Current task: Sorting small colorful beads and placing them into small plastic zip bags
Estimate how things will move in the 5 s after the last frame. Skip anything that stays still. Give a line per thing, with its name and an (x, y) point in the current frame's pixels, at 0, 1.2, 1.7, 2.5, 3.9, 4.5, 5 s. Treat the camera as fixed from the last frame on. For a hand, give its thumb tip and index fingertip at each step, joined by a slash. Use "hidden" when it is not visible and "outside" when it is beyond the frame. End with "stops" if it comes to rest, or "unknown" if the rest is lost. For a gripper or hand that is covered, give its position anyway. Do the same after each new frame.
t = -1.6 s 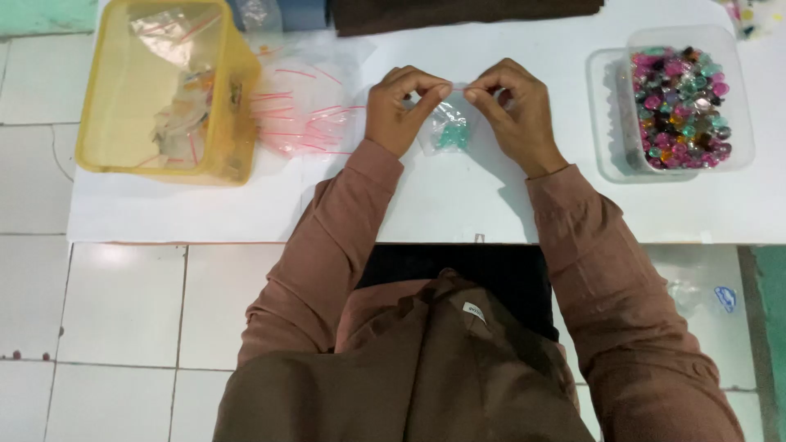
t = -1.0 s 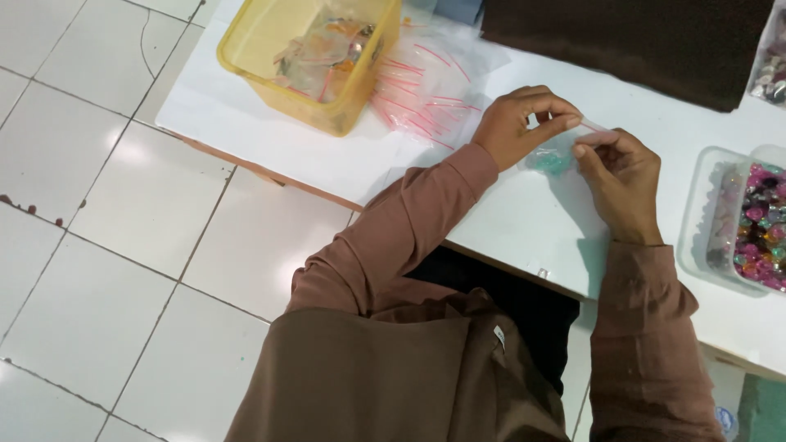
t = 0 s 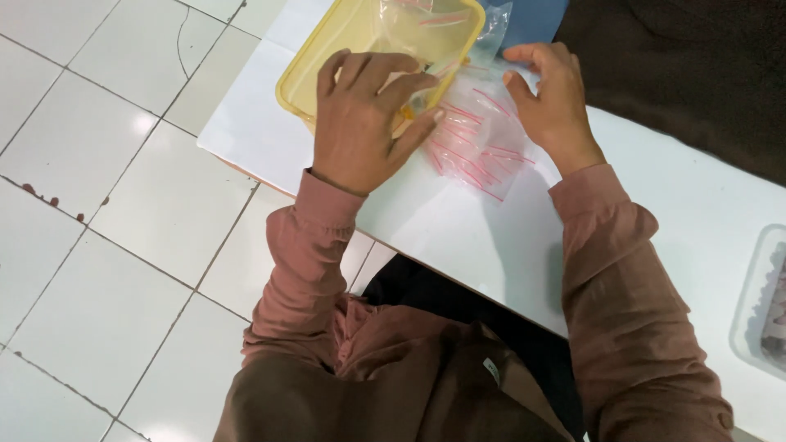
small clear zip bag: hidden (704, 138) (696, 153) (689, 184) (692, 153) (693, 165) (697, 187)
left hand: (441, 109)/(432, 81) (679, 147)/(674, 145) (678, 161)/(664, 160) (668, 184)/(656, 176) (676, 172)/(680, 160) (680, 160)/(677, 164) (687, 180)/(669, 191)
right hand: (511, 77)/(504, 57) (695, 171)/(716, 152) (671, 185)/(699, 167) (661, 194)/(676, 188) (690, 196)/(704, 165) outside (705, 158)/(721, 143)

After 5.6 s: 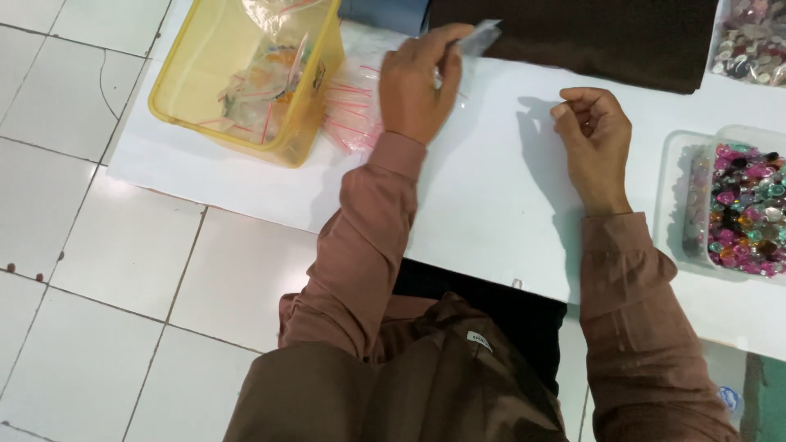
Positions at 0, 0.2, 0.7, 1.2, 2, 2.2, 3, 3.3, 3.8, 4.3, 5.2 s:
small clear zip bag: (473, 43) (388, 28) hidden hidden hidden hidden hidden hidden hidden hidden hidden
left hand: (453, 52)/(470, 29) (383, 55)/(393, 6) (417, 66)/(420, 50) (615, 170)/(640, 147) (709, 241)/(727, 255) (703, 237)/(718, 250) (695, 239)/(718, 253) (711, 238)/(717, 248) (701, 237)/(720, 247) (699, 224)/(717, 243) (688, 226)/(694, 239)
right hand: (560, 107)/(564, 94) (552, 111)/(551, 104) (550, 122)/(546, 117) (747, 162)/(752, 141) (769, 185)/(739, 146) (763, 208)/(736, 174) (753, 178)/(725, 169) outside/(785, 189) (769, 211)/(757, 183) outside/(764, 146) (765, 191)/(745, 169)

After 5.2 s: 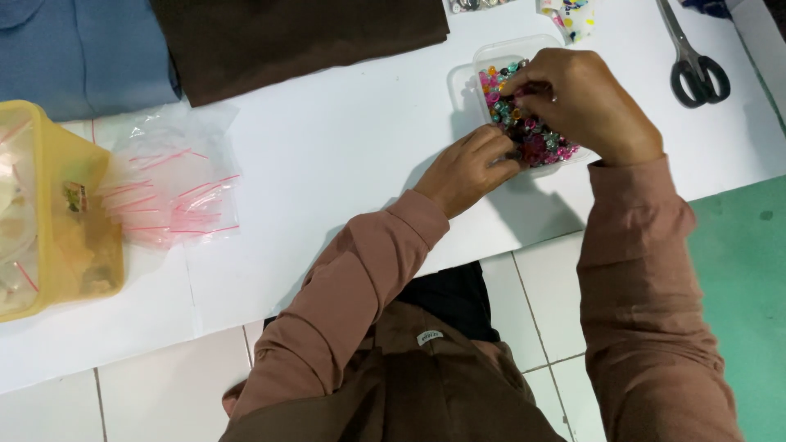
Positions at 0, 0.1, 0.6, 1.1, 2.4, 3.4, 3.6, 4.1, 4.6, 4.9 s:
left hand: (499, 155)/(504, 165) (502, 155)/(509, 164) (504, 154)/(516, 162) (504, 154)/(516, 161) (505, 155)/(520, 161) (509, 158)/(517, 161) (491, 152)/(501, 129) (261, 127)/(268, 111) (147, 147)/(145, 117) (164, 126)/(156, 119)
right hand: (529, 101)/(504, 91) (515, 107)/(494, 107) (536, 89)/(514, 82) (534, 84)/(521, 75) (557, 91)/(536, 84) (502, 87)/(481, 75) (500, 91)/(488, 85) (500, 88)/(486, 78) (530, 68)/(514, 58) (538, 83)/(528, 76)

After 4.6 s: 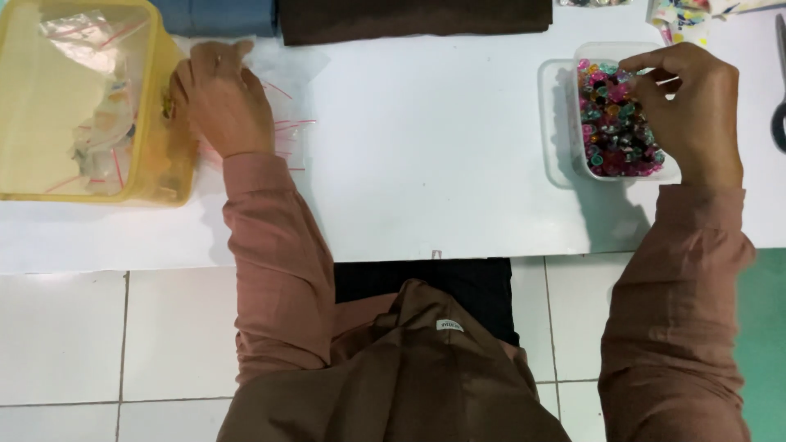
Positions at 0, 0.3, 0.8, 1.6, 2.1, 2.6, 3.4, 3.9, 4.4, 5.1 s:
bunch of teal beads: hidden hidden hidden hidden hidden hidden (467, 111) hidden hidden (400, 109)
left hand: (240, 76)/(247, 46) (263, 58)/(255, 49) (538, 105)/(551, 78) (609, 183)/(607, 155) (607, 186)/(591, 164) (611, 172)/(636, 127) (465, 85)/(478, 69) (395, 117)/(441, 95) (450, 107)/(472, 94) (590, 206)/(616, 169)
right hand: (638, 77)/(624, 63) (644, 93)/(636, 84) (667, 108)/(660, 92) (617, 79)/(604, 69) (606, 80)/(600, 79) (635, 76)/(642, 65) (565, 99)/(553, 83) (643, 133)/(626, 97) (651, 125)/(628, 108) (655, 112)/(656, 96)

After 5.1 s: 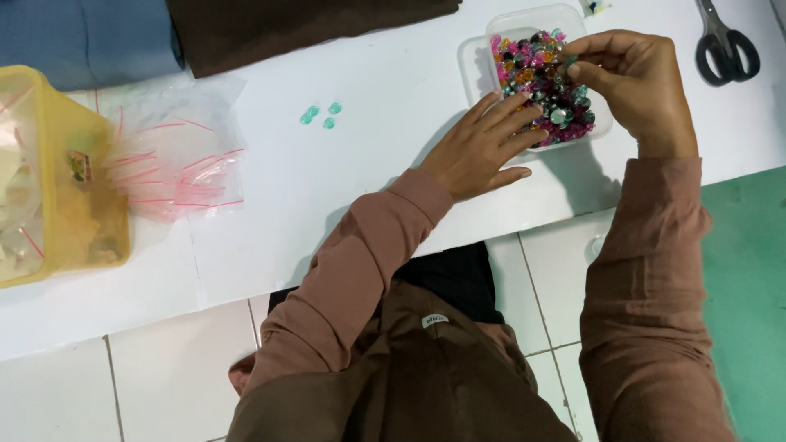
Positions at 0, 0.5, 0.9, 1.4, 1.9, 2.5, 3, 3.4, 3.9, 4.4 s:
teal bead: (569, 60) (570, 57) (550, 55) (369, 96) (354, 101) (353, 106) stops
left hand: (530, 172)/(546, 130) (529, 172)/(546, 131) (527, 172)/(547, 127) (336, 123)/(306, 78) (339, 135)/(319, 86) (393, 143)/(386, 93) (509, 173)/(530, 139) (505, 174)/(529, 138) stops
right hand: (567, 68)/(564, 52) (565, 63)/(564, 47) (547, 63)/(549, 47) (362, 102)/(347, 95) (359, 114)/(329, 99) (476, 85)/(457, 54) (543, 101)/(527, 90) (599, 81)/(582, 60) (569, 88)/(553, 70) (581, 98)/(559, 85)

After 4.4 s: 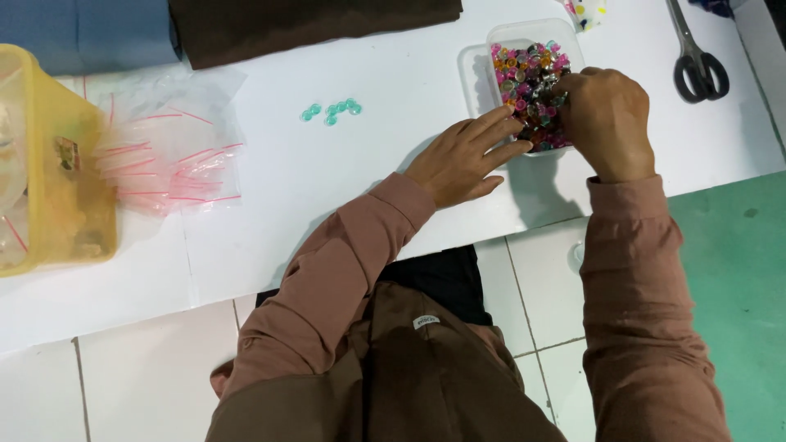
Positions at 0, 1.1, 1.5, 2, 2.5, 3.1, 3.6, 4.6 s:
bunch of teal beads: (328, 112) (328, 112) (328, 112) (328, 112) (329, 108) (325, 110) (351, 99) (338, 104)
teal bead: hidden (362, 90) (371, 91) (378, 92) hidden hidden hidden hidden
left hand: (499, 176)/(527, 144) (346, 140)/(319, 65) (349, 139)/(332, 72) (335, 131)/(330, 82) (328, 123)/(330, 92) (325, 122)/(324, 84) (334, 110)/(340, 78) (315, 108)/(329, 75)
right hand: (576, 106)/(555, 93) (368, 98)/(353, 86) (370, 107)/(349, 82) (377, 99)/(365, 89) (348, 110)/(339, 86) (342, 110)/(328, 101) (362, 105)/(348, 81) (349, 114)/(339, 96)

